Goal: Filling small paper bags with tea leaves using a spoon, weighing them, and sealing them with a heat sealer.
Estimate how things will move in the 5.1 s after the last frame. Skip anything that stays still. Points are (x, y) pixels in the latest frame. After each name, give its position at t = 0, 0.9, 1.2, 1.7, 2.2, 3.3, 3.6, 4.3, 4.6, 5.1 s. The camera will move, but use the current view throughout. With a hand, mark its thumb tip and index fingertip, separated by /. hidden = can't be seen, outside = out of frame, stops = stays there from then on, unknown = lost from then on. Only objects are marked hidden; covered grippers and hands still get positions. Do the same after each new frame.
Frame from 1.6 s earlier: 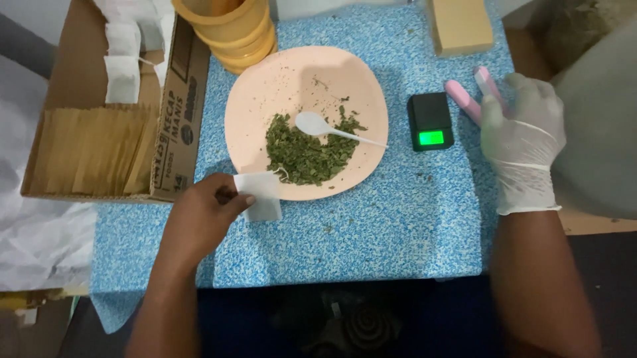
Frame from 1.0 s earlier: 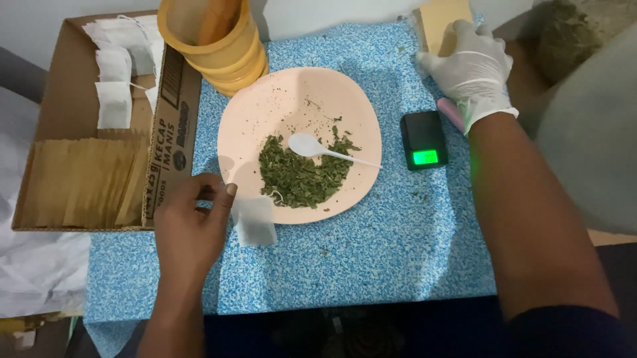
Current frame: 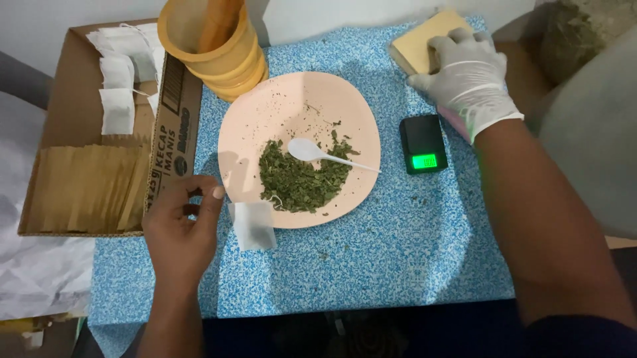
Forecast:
plastic pack of brown paper bags: (428, 43) (432, 44) (438, 39) (419, 89) (395, 82) (432, 110) (426, 103) (423, 107) stops
left hand: (215, 189)/(216, 186) (215, 186)/(217, 181) (248, 167)/(251, 162) (359, 83)/(385, 77) (379, 103)/(352, 63) (417, 136)/(394, 104) (405, 129)/(384, 102) (410, 129)/(380, 99) (407, 129)/(381, 97) (400, 130)/(376, 99)
right hand: (412, 77)/(430, 55) (433, 49)/(476, 13) (448, 27)/(472, 14) (434, 95)/(432, 98) (446, 133)/(475, 59) (475, 93)/(485, 92) (484, 93)/(485, 106) (479, 94)/(488, 105) (494, 89)/(502, 85) (473, 106)/(503, 85)

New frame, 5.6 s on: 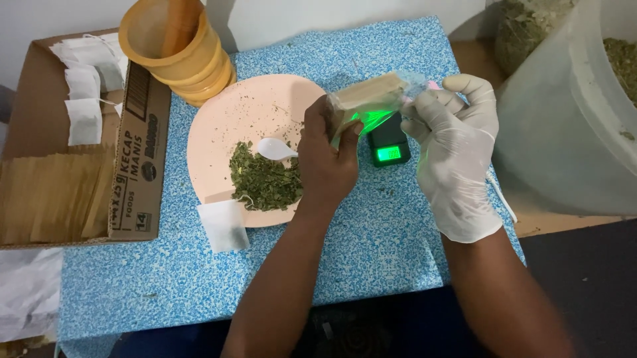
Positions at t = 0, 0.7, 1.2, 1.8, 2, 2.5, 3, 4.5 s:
plastic pack of brown paper bags: (368, 102) (374, 108) (356, 113) (356, 113) (358, 113) (360, 115) (346, 107) (354, 111)
left hand: (357, 125)/(334, 98) (373, 130)/(343, 99) (377, 127)/(331, 99) (366, 131)/(327, 96) (367, 131)/(327, 95) (367, 134)/(333, 97) (361, 121)/(315, 94) (344, 123)/(324, 103)
right hand: (419, 99)/(449, 86) (421, 99)/(450, 81) (402, 105)/(431, 84) (404, 104)/(422, 87) (405, 105)/(422, 89) (417, 99)/(427, 88) (420, 97)/(429, 85) (373, 126)/(387, 123)

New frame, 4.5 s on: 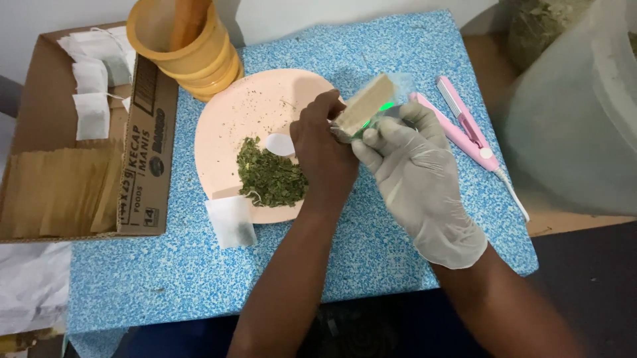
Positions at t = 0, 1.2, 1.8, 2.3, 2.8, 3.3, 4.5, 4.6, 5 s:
plastic pack of brown paper bags: (365, 105) (327, 99) (340, 102) (345, 102) (350, 104) (354, 104) (359, 89) (364, 87) (366, 70)
left hand: (354, 118)/(335, 97) (315, 112)/(313, 104) (320, 106)/(332, 107) (337, 109)/(336, 105) (343, 111)/(339, 105) (333, 120)/(346, 110) (315, 143)/(308, 121) (295, 129)/(279, 105) (312, 106)/(290, 31)
right hand: (385, 121)/(400, 119) (443, 104)/(439, 109) (375, 134)/(369, 124) (379, 131)/(368, 121) (370, 136)/(367, 136) (386, 126)/(382, 114) (429, 132)/(425, 95) (430, 128)/(429, 92) (426, 113)/(424, 67)

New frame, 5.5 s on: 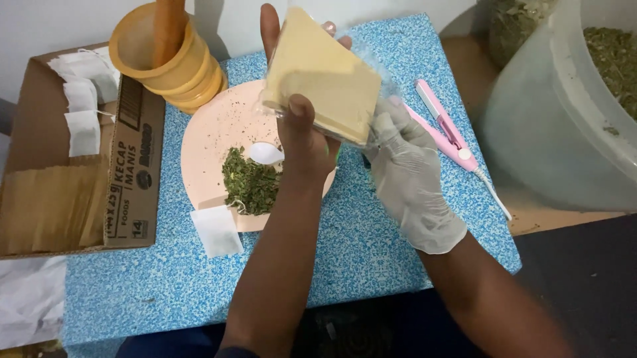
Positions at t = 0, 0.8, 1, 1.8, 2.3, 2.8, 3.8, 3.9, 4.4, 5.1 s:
plastic pack of brown paper bags: (321, 80) (321, 88) (316, 90) (286, 90) (325, 62) (358, 21) (390, 41) stops
small stack of brown paper bags: hidden hidden hidden (370, 101) (490, 57) (436, 70) (398, 107) (386, 113) (381, 120) (366, 86)
left hand: (298, 111)/(265, 16) (285, 119)/(266, 28) (254, 105)/(255, 34) (257, 79)/(263, 59) (299, 47)/(282, 49) (365, 21)/(333, 16) (379, 96)/(380, 78) (371, 109)/(369, 86) (361, 112)/(357, 89) (332, 93)/(323, 82)
right hand: (381, 117)/(367, 103) (374, 122)/(373, 113) (375, 121)/(370, 99) (404, 110)/(405, 100) (524, 92)/(540, 63) (482, 98)/(488, 83) (438, 100)/(431, 88) (423, 103)/(420, 95) (407, 112)/(411, 100) (408, 106)/(418, 81)

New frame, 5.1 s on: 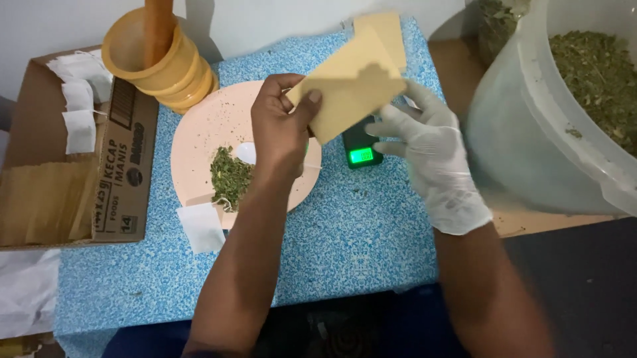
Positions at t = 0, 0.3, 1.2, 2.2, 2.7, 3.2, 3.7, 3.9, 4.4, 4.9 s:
small stack of brown paper bags: (346, 87) (360, 74) (378, 41) (373, 45) stops
single brown paper bag: hidden hidden hidden hidden (376, 39) (250, 96) (141, 161) (122, 140) (137, 135) (140, 134)
left hand: (311, 93)/(304, 81) (339, 95)/(323, 93) (300, 172)/(298, 141) (125, 198)/(111, 180) (132, 196)/(118, 179) (118, 179)/(101, 166) (129, 177)/(102, 148) (135, 179)/(110, 146) (147, 185)/(132, 158) (144, 185)/(139, 173)
right hand: (381, 105)/(394, 82) (376, 108)/(388, 85) (402, 53)/(408, 31) (384, 72)/(378, 65) (385, 62)/(382, 62) (290, 88)/(289, 73) (177, 151)/(177, 142) (169, 163)/(162, 162) (163, 181)/(158, 166) (164, 180)/(163, 165)

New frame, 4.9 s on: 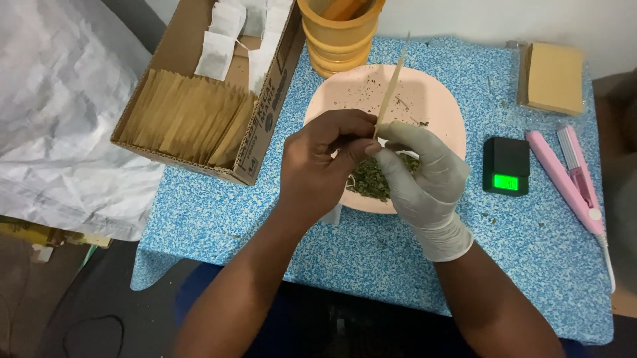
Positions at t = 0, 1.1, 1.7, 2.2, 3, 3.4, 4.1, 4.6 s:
single brown paper bag: (391, 92) (386, 95) (388, 98) (392, 108) (373, 124) (366, 122) (369, 116) (381, 108)
left hand: (374, 144)/(374, 130) (372, 134)/(372, 127) (368, 132)/(372, 124) (357, 137)/(363, 132) (371, 143)/(373, 127) (369, 143)/(368, 127) (375, 143)/(369, 120) (353, 130)/(343, 100)
right hand: (376, 143)/(385, 129) (382, 145)/(395, 123) (382, 144)/(394, 123) (376, 142)/(391, 119) (381, 147)/(392, 121) (380, 149)/(386, 122) (381, 145)/(391, 118) (377, 144)/(390, 117)

